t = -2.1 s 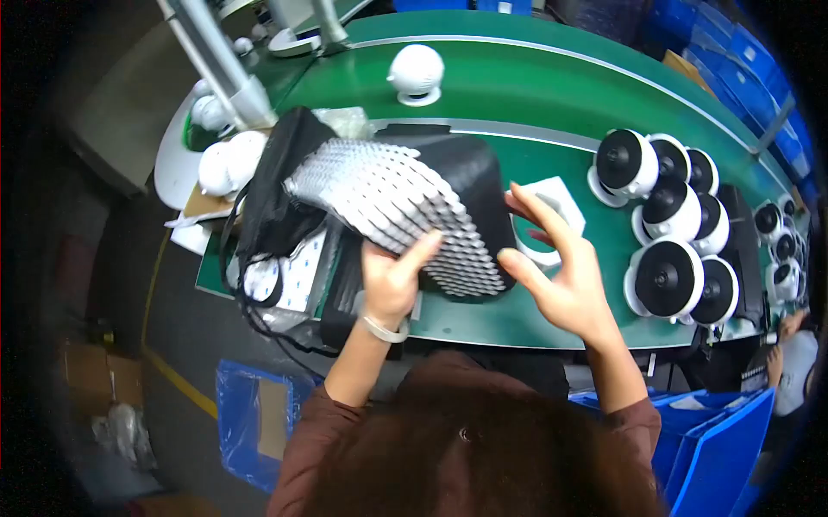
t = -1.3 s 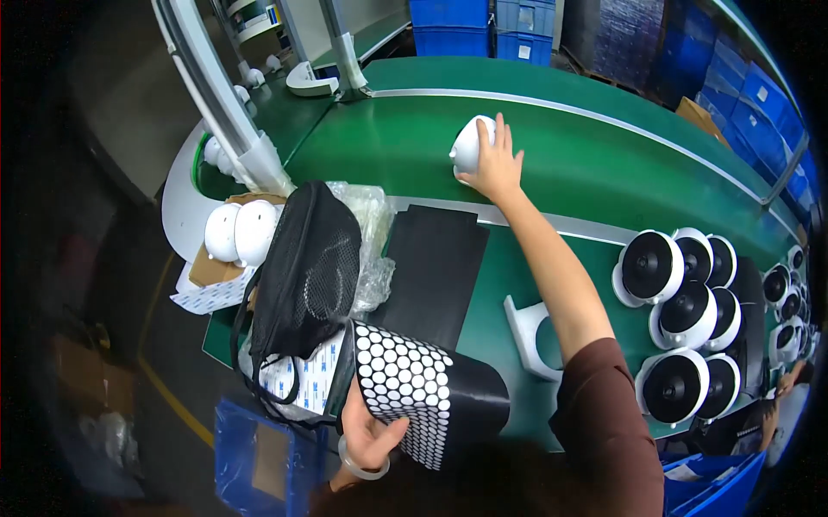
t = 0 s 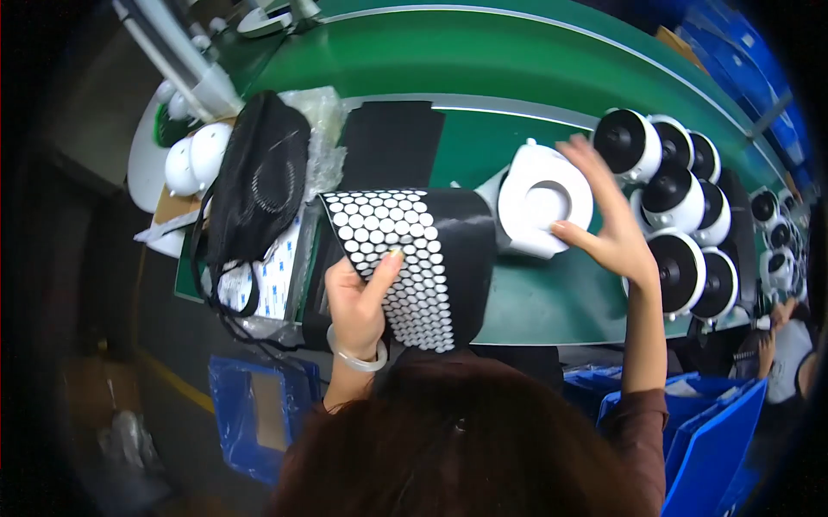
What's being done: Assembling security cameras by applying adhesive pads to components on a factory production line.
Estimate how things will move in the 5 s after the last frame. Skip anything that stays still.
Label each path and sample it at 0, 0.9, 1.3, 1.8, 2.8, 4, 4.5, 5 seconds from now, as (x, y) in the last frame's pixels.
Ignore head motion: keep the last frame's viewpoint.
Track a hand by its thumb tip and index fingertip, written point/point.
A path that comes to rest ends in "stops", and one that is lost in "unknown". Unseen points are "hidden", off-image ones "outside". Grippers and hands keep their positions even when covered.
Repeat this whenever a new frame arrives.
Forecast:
black sheet of round adhesive pads: (411, 262) (415, 297) (408, 308) (491, 305) (525, 378) (509, 377) (508, 367) (515, 363)
left hand: (394, 257)/(397, 240) (440, 352)/(434, 298) (421, 338)/(424, 291) (487, 336)/(514, 289) (527, 346)/(509, 346) (522, 337)/(505, 337) (523, 325)/(520, 325) (513, 306)/(513, 303)
right hand: (555, 227)/(565, 152) (556, 303)/(572, 266) (499, 368)/(511, 328) (522, 353)/(538, 337) (555, 347)/(563, 333) (539, 342)/(545, 329) (543, 339)/(548, 324) (571, 318)/(573, 312)

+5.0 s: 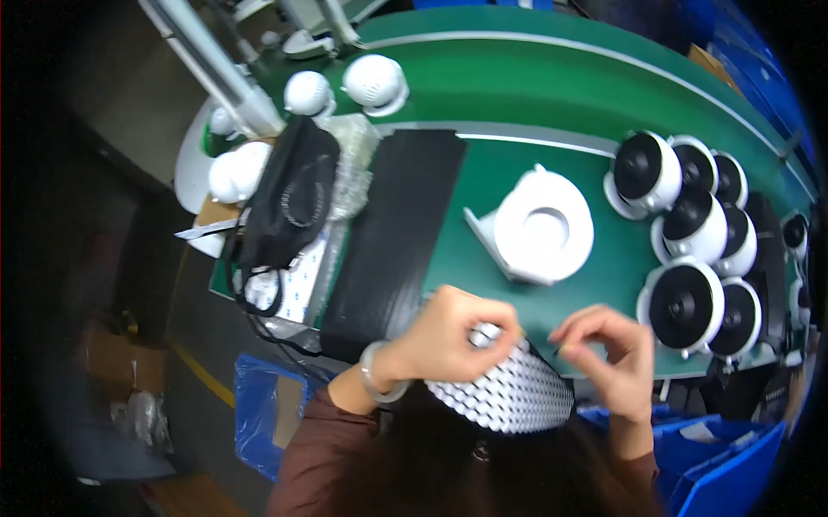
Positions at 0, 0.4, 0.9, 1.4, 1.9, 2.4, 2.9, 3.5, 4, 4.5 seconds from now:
black sheet of round adhesive pads: (505, 388) (528, 351) (530, 356) (524, 366) (503, 379) (513, 386) (516, 386) (515, 384) (530, 363) (536, 349)
white round security camera: (543, 225) (557, 227) (561, 231) (551, 239) (556, 244) stops
left hand: (508, 331)/(509, 329) (529, 282)/(530, 266) (539, 291)/(539, 280) (530, 304)/(515, 275) (498, 360)/(507, 349) (507, 345)/(512, 347) (514, 337)/(513, 344) (515, 337)/(512, 344) (519, 306)/(507, 278) (536, 293)/(519, 277)
right hand: (566, 347)/(568, 341) (559, 267)/(562, 259) (552, 273)/(554, 264) (593, 273)/(594, 252) (525, 376)/(530, 359) (538, 364)/(541, 350) (542, 359)/(545, 347) (542, 357)/(544, 344) (596, 298)/(598, 292) (587, 281)/(591, 275)

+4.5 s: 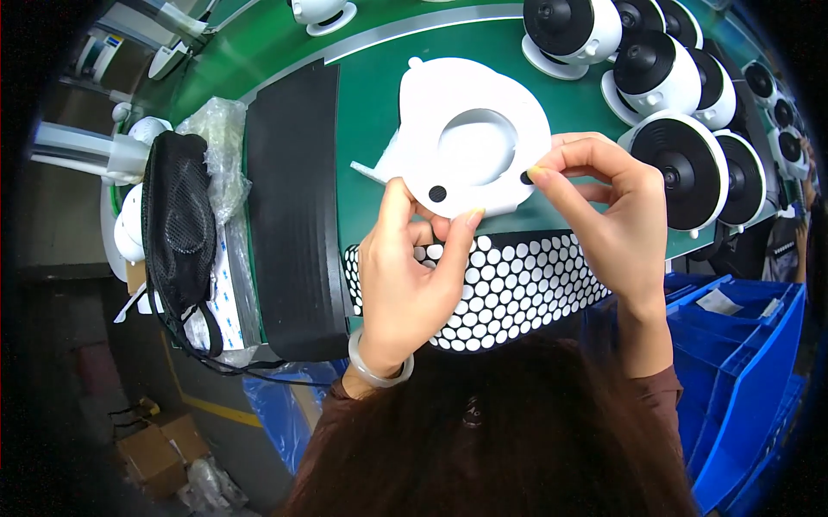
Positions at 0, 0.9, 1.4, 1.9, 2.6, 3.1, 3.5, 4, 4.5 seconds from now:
black sheet of round adhesive pads: (498, 287) (500, 296) (476, 303) (424, 211) (478, 291) (499, 367) (485, 358) (450, 349) (446, 345)
white round security camera: (472, 136) (470, 136) (458, 145) (376, 121) (455, 146) stops
white round security camera: (321, 12) (321, 12) outside hidden (727, 351) hidden hidden hidden hidden
left hand: (471, 213)/(441, 200) (474, 222)/(447, 196) (447, 242)/(420, 205) (337, 156)/(325, 128) (399, 242)/(367, 271) (415, 355)/(419, 332) (444, 326)/(450, 311) (430, 295)/(426, 298) (429, 287)/(432, 292)
right hand: (538, 175)/(541, 164) outside outside unknown

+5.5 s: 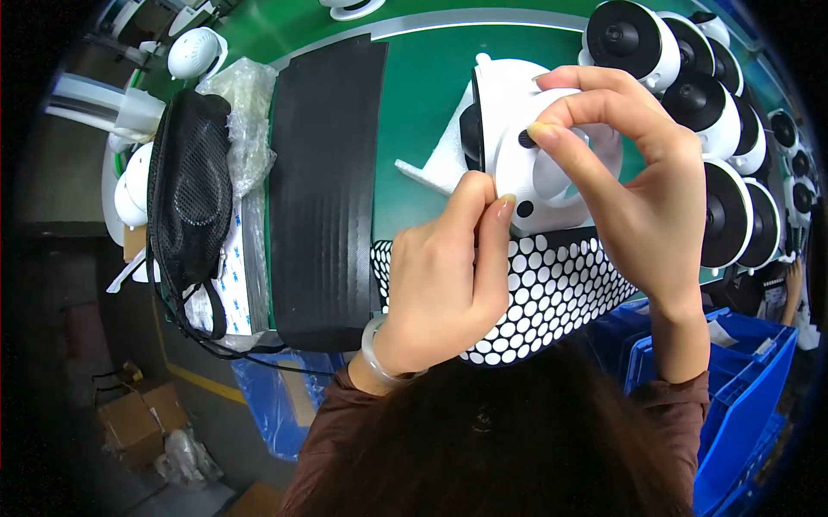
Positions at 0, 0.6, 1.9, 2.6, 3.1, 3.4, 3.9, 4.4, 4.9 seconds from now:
black sheet of round adhesive pads: (537, 292) (529, 296) (508, 333) (537, 293) (547, 286) (546, 294) (541, 291) (434, 307) (435, 287)
white round security camera: (537, 142) (534, 142) (545, 153) (545, 153) (549, 150) (555, 156) (562, 145) outside outside
left hand: (505, 205)/(495, 214) (501, 206)/(490, 219) (489, 278)/(494, 271) (464, 229)/(459, 236) (489, 201)/(481, 202) (490, 204)/(482, 204) (477, 201)/(472, 194) (340, 256)/(352, 263) (361, 247)/(366, 252)
right hand: (551, 134)/(556, 123) (544, 130)/(554, 121) (553, 286)/(557, 271) (627, 188)/(626, 181) (605, 130)/(596, 124) (604, 141)/(600, 131) (530, 150)/(512, 99) outside outside

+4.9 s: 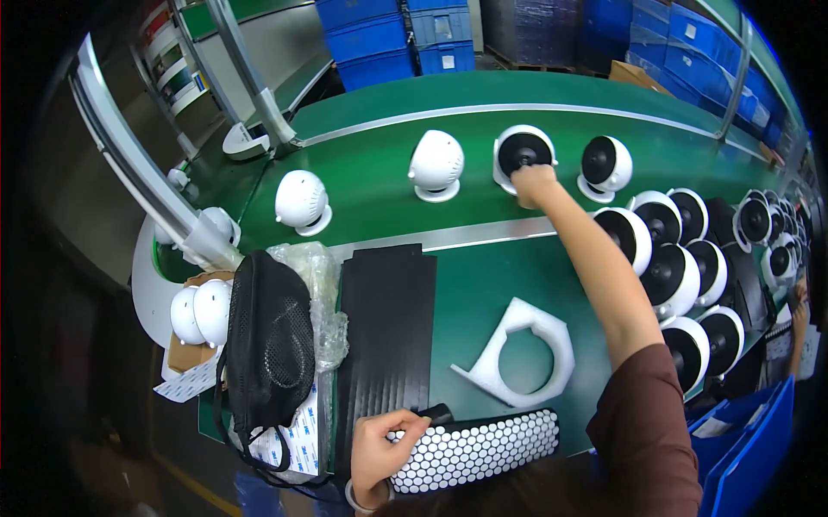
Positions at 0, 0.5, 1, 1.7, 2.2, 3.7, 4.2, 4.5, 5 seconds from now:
black sheet of round adhesive pads: (472, 450) (470, 453) (502, 472) (555, 472) (545, 490) outside outside (526, 497) (527, 462)
white round security camera: (523, 155) (680, 223) stops
white round security camera: (436, 163) (455, 170) (539, 363) (545, 379) (545, 379) (545, 379) (545, 379) (545, 379) (544, 367)
left hand: (418, 423)/(420, 426) (433, 433)/(428, 425) (469, 459)/(468, 446) (507, 460)/(508, 445) (533, 469)/(537, 460) (506, 494)/(506, 490) (504, 494)/(504, 492) (494, 478)/(493, 467) (520, 415)/(519, 401)
right hand: (522, 191)/(519, 187) (448, 164)/(478, 130) (537, 313)/(538, 317) (571, 449)/(570, 439) (567, 452)/(570, 447) (542, 480)/(544, 474) (538, 485)/(538, 479) (550, 466)/(552, 463) (534, 402)/(539, 395)

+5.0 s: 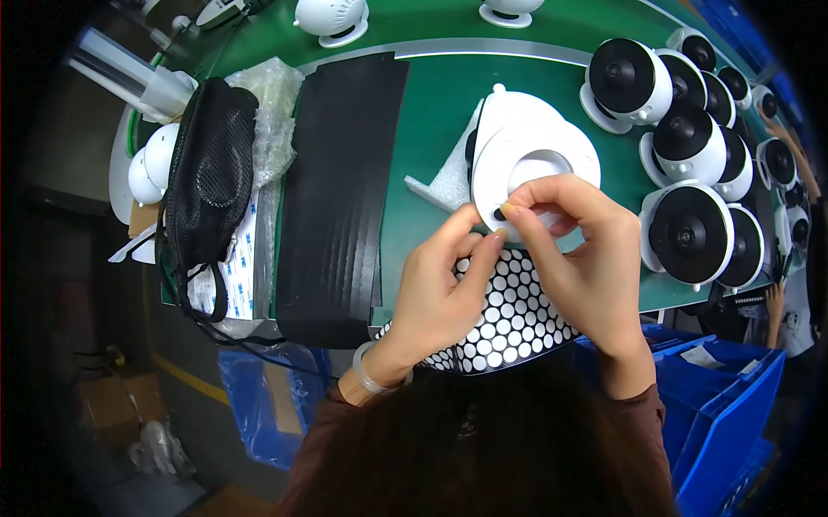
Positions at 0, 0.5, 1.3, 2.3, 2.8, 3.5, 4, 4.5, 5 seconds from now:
black sheet of round adhesive pads: (502, 314) (504, 313) (517, 301) (462, 291) (498, 305) (526, 331) (483, 324) (474, 362) (455, 331)
white round security camera: (530, 162) (531, 162) (532, 167) (496, 164) stops
white round security camera: (331, 16) (331, 16) (331, 16) (663, 453) (669, 479) (634, 465) hidden hidden hidden
white round security camera: hidden hidden (248, 40) (248, 40) (248, 40) (248, 40) (248, 40) (248, 40) (303, 18)
left hand: (496, 239)/(497, 222) (499, 242)/(497, 228) (496, 251)/(481, 222) (412, 262)/(407, 258) (448, 293)/(442, 287) (450, 344)/(466, 317) (429, 328)/(432, 292) (452, 330)/(450, 315) (457, 293)/(450, 278)
right hand: (515, 214)/(523, 205) (516, 217)/(526, 211) (604, 87)/(592, 58) unknown

